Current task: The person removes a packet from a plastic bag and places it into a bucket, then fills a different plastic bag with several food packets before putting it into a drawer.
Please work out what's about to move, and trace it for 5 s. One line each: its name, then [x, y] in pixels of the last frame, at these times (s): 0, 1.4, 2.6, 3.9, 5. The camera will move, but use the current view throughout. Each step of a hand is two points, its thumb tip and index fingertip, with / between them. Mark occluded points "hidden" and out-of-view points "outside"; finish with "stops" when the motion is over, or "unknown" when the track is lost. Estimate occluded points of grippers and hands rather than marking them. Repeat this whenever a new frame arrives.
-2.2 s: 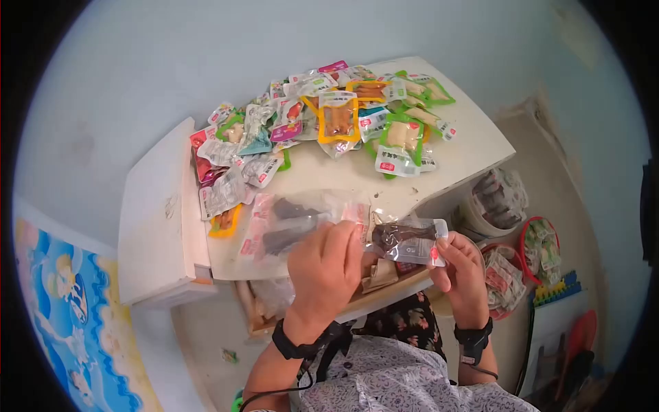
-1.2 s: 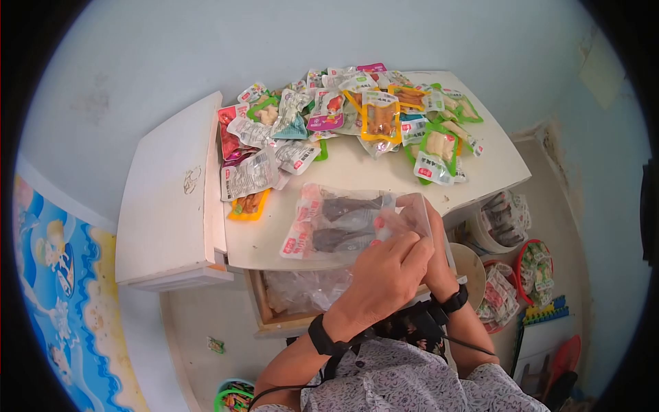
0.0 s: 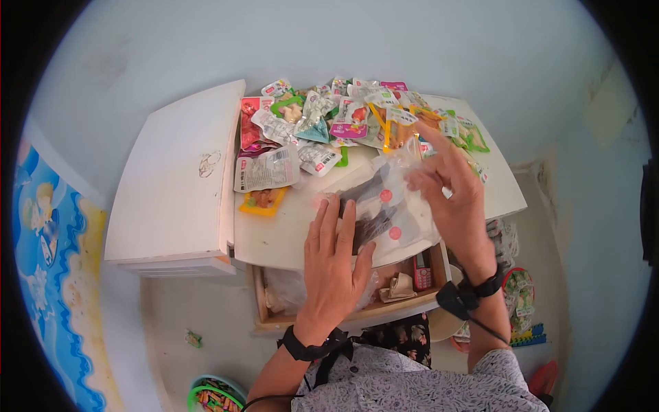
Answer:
clear zip bag of dark meat packets: [379, 208] [359, 190] [394, 185] [405, 184] [396, 186]
left hand: [366, 245]/[348, 202] [360, 217]/[343, 183] [353, 167]/[357, 149] [348, 159]/[346, 135] [353, 170]/[358, 161]
right hand: [418, 179]/[420, 126] [415, 192]/[430, 97] [444, 154]/[432, 142] [452, 156]/[430, 151] [442, 164]/[421, 161]

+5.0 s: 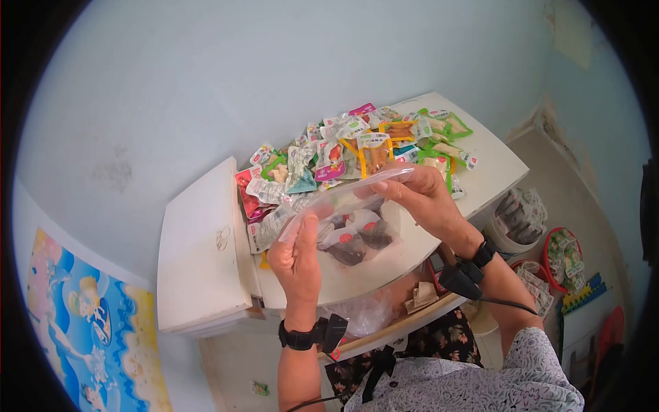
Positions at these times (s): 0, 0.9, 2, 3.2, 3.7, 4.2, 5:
clear zip bag of dark meat packets: [348, 218] [358, 236] [348, 244] [516, 271] [481, 276] [476, 276] [469, 276]
left hand: [308, 219]/[316, 208] [314, 228]/[305, 194] [349, 261]/[335, 229] [357, 255]/[348, 236] [364, 255]/[361, 239] [381, 243]/[367, 232] [379, 244]/[369, 232]
right hand: [379, 185]/[363, 188] [382, 204]/[386, 212] [361, 252]/[363, 230] [526, 273]/[526, 271] [486, 285]/[485, 282] [475, 275]/[476, 270] [478, 284]/[484, 274]

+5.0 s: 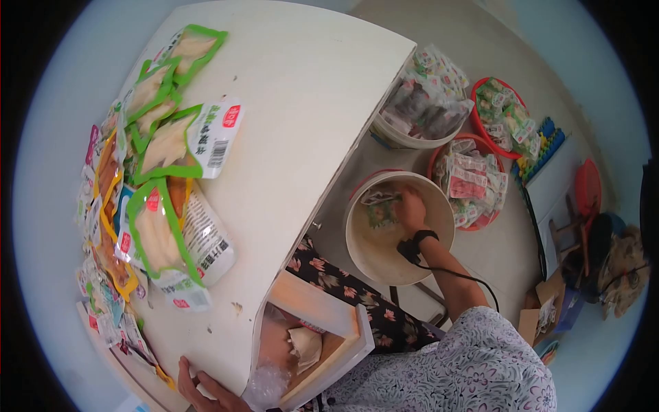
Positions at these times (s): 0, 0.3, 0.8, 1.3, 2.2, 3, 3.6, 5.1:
clear zip bag for green packets: hidden hidden hidden [250, 402] outside outside outside [169, 393]
left hand: [198, 374]/[181, 362] [198, 376]/[181, 364] [194, 410]/[178, 399] outside outside/[204, 407] outside outside [190, 392]/[189, 388]
right hand: [396, 205]/[399, 189] [397, 211]/[399, 201] [406, 284]/[400, 269] [276, 395]/[255, 396] outside outside outside [199, 333]/[147, 326]

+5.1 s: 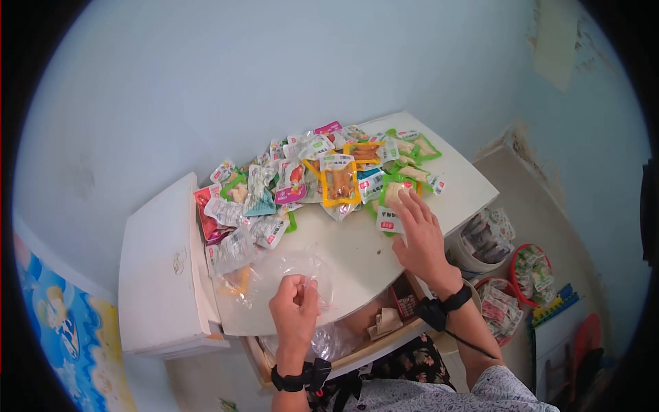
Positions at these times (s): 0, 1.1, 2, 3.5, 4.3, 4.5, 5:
clear zip bag for green packets: [276, 276] [291, 281] [300, 286] [284, 292] [282, 291] [281, 293] [277, 297]
green-edged chicken snack packet: [394, 204] [418, 241] [412, 293] [326, 293] [320, 291] [322, 292] [307, 294]
green-edged chicken snack packet: hidden [378, 205] [378, 205] [378, 205] [373, 217] [370, 228] [368, 267]
left hand: [313, 283]/[309, 283] [321, 285]/[319, 285] [328, 288]/[326, 287] [323, 283]/[321, 282] [320, 284]/[319, 282] [320, 284]/[318, 279] [318, 285]/[312, 277]
right hand: [398, 236]/[394, 208] [444, 264]/[446, 234] [415, 287]/[412, 271] [411, 235]/[408, 222] [378, 203]/[382, 178] [381, 215]/[390, 203] [392, 250]/[391, 250]

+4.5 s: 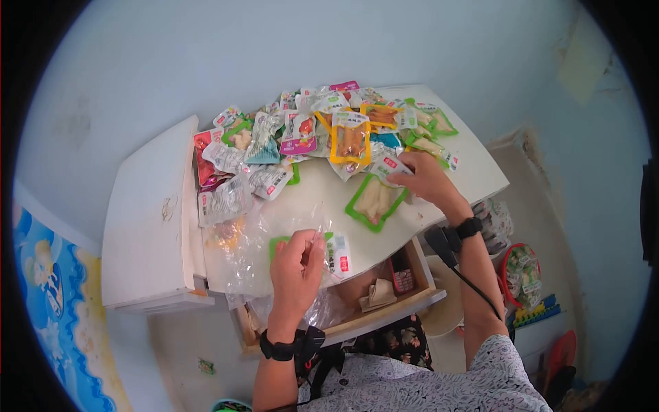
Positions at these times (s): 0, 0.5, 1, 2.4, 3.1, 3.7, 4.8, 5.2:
clear zip bag for green packets: [276, 249] [271, 254] [265, 255] [267, 254] [266, 253] [260, 254] [262, 253] [272, 252]
green-edged chicken snack packet: [321, 253] [305, 253] [282, 254] hidden hidden hidden hidden hidden
green-edged chicken snack packet: [379, 193] [376, 232] [332, 228] [278, 243] [287, 243] hidden [281, 246] [284, 243]
green-edged chicken snack packet: [293, 175] [293, 175] [293, 175] [293, 174] [391, 215] [340, 248] [344, 237] [325, 257]
left hand: [319, 244]/[318, 239] [318, 245]/[313, 236] [321, 247]/[316, 235] [317, 260]/[310, 239] [321, 257]/[311, 237] [371, 268]/[369, 252] [328, 257]/[325, 244] [313, 259]/[311, 250]
right hand: [391, 181]/[402, 170] [404, 218]/[402, 217] [355, 226]/[360, 227] [308, 171]/[317, 171] [433, 225]/[432, 228] [399, 273]/[400, 269] [360, 250]/[359, 247] [352, 258]/[349, 254]

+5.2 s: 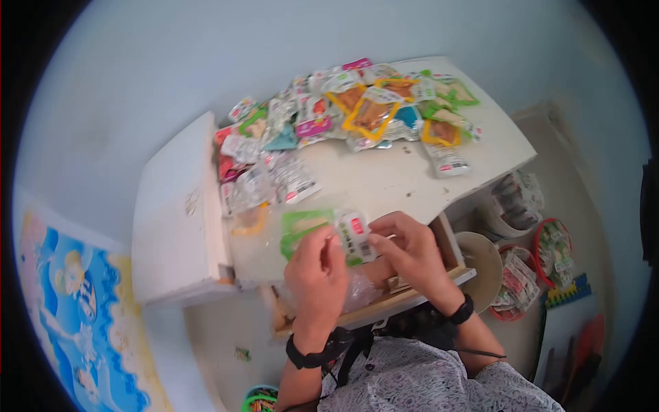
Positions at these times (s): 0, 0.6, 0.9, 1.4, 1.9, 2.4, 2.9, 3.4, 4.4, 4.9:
clear zip bag for green packets: [291, 237] [286, 231] [295, 228] [299, 231] [306, 237] [298, 249] [306, 253] [293, 250] [302, 245] [302, 245]
green-edged chicken snack packet: [303, 227] [308, 216] [313, 213] [310, 212] [316, 217] [292, 229] [284, 233] [274, 231] [286, 225] [283, 225]
green-edged chicken snack packet: [345, 239] [287, 252] [290, 251] [289, 253] [290, 255] [283, 268] [290, 269] [274, 266] stops
green-edged chicken snack packet: [455, 121] [455, 121] [454, 119] [461, 138] [402, 224] [377, 224] [339, 228] [297, 239] stops
green-edged chicken snack packet: [458, 91] [458, 91] [458, 91] [458, 91] [458, 91] [458, 91] [458, 91] [458, 91] [447, 86] [436, 85]
left hand: [333, 241]/[331, 232] [347, 229]/[348, 219] [348, 231]/[349, 219] [349, 229]/[347, 222] [344, 235]/[341, 225] [341, 233]/[339, 224] [356, 234]/[355, 225] stops
right hand: [374, 238]/[371, 234] [455, 149]/[454, 137] [474, 140]/[470, 119] [491, 153]/[482, 149] [431, 215]/[428, 201] [399, 243]/[399, 227] [377, 265]/[370, 253] [365, 250]/[351, 230] [450, 89]/[454, 80] [439, 94]/[452, 79]

